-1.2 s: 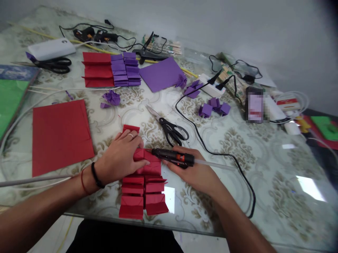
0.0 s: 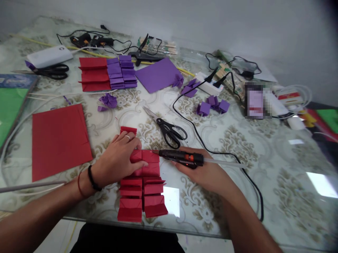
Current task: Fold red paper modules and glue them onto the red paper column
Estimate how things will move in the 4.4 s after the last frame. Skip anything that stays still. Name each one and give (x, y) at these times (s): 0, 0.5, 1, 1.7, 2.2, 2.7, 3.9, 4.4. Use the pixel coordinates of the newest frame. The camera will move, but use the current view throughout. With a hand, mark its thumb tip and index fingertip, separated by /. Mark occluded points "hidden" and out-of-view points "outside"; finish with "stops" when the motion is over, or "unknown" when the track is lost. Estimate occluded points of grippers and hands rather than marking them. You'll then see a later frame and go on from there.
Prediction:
black hot glue gun: (184, 158) (189, 158) (190, 161) (186, 165) (180, 165) (178, 163) (178, 159) (178, 158)
right hand: (172, 160)/(178, 164) (177, 160)/(179, 163) (178, 165)/(181, 167) (174, 168)/(180, 171) (170, 168)/(178, 173) (168, 166)/(176, 171) (165, 163)/(167, 162) (164, 161)/(167, 161)

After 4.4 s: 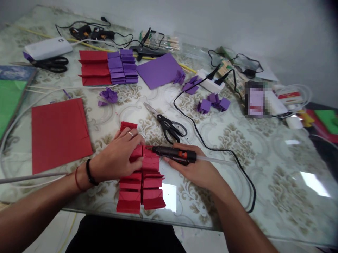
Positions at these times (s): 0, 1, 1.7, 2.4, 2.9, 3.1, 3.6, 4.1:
black hot glue gun: (177, 154) (186, 156) (186, 154) (184, 157) (182, 157) (185, 155) stops
right hand: (164, 156)/(166, 157) (173, 159)/(175, 162) (173, 157)/(177, 160) (171, 160)/(175, 162) (170, 160)/(174, 163) (171, 158)/(177, 160) (172, 157)/(182, 161) (174, 155)/(183, 160)

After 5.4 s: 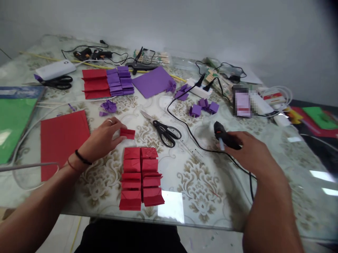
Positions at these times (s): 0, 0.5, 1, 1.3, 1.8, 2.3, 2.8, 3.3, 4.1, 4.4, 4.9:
small red folded paper module: (127, 134) (151, 144) (154, 150) (150, 152) stops
left hand: (124, 135)/(126, 129) (144, 144)/(145, 148) (138, 157)/(142, 145) (136, 158)/(140, 149) (136, 158)/(140, 150) (136, 158)/(140, 152) (137, 159)/(140, 152) (137, 158)/(142, 152) (142, 158)/(142, 151) (140, 155)/(142, 150) (140, 154)/(141, 152)
right hand: (218, 140)/(224, 138) (151, 149)/(149, 142) (161, 147)/(158, 149) (156, 150)/(152, 153) (154, 150)/(150, 154) (153, 151)/(149, 155) (153, 152)/(149, 155) (152, 152)/(150, 155) (152, 152)/(149, 155) (155, 152)/(152, 149) (155, 155)/(153, 151)

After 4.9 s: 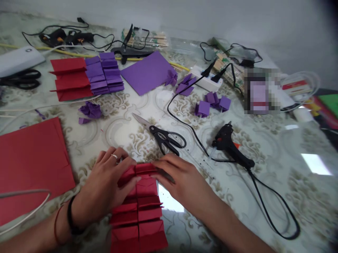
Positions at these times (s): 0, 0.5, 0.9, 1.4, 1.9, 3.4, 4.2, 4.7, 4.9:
left hand: (133, 172)/(134, 169) (135, 172)/(142, 163) (136, 171)/(141, 166) (136, 168)/(137, 175) (138, 168)/(141, 169) (135, 156)/(136, 162) (140, 172)/(146, 160) (138, 168)/(144, 165) (138, 168)/(143, 168)
right hand: (153, 172)/(149, 167) (153, 172)/(147, 166) (152, 171)/(148, 170) (151, 168)/(149, 174) (152, 172)/(148, 174) (154, 178)/(152, 181) (155, 164)/(150, 161) (155, 167)/(149, 168) (154, 167)/(147, 168)

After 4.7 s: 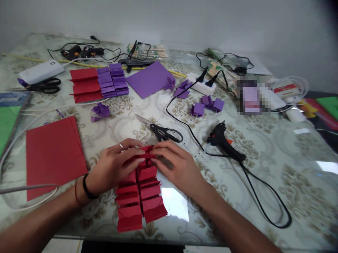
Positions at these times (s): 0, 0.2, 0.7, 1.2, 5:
red folded paper column: (139, 187) (139, 188) (139, 190) (136, 193) (132, 206)
small red folded paper module: (147, 153) (147, 152) (147, 155) (148, 158) (145, 170)
left hand: (141, 157)/(146, 155) (141, 156)/(145, 157) (141, 156)/(144, 156) (141, 158)/(145, 156) (138, 166)/(143, 170)
right hand: (155, 157)/(150, 156) (154, 156)/(149, 157) (152, 155)/(146, 155) (148, 162)/(144, 157) (146, 167)/(145, 172)

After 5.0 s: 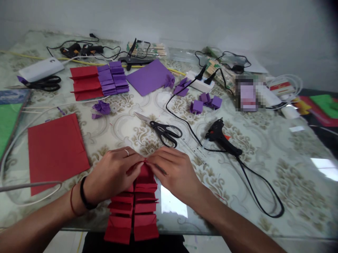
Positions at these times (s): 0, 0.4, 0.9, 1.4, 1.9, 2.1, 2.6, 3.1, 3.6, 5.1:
red folded paper column: (134, 199) (134, 200) (136, 199) (139, 196) (139, 198) (139, 198) (141, 198) (144, 201) (144, 202) (145, 198)
left hand: (139, 161)/(144, 165) (140, 160)/(143, 166) (144, 162)/(148, 163) (141, 163)/(146, 157) (142, 164)/(144, 161) (142, 163)/(143, 161) (142, 161)/(145, 163) (144, 163)/(144, 164) (148, 166)/(151, 165) (144, 161)/(151, 160)
right hand: (147, 162)/(146, 167) (148, 161)/(146, 165) (149, 161)/(147, 166) (149, 161)/(147, 161) (147, 162)/(146, 166) (146, 161)/(143, 163) (151, 160)/(147, 162) (152, 159)/(151, 162) (156, 160)/(149, 162) (155, 157)/(152, 160)

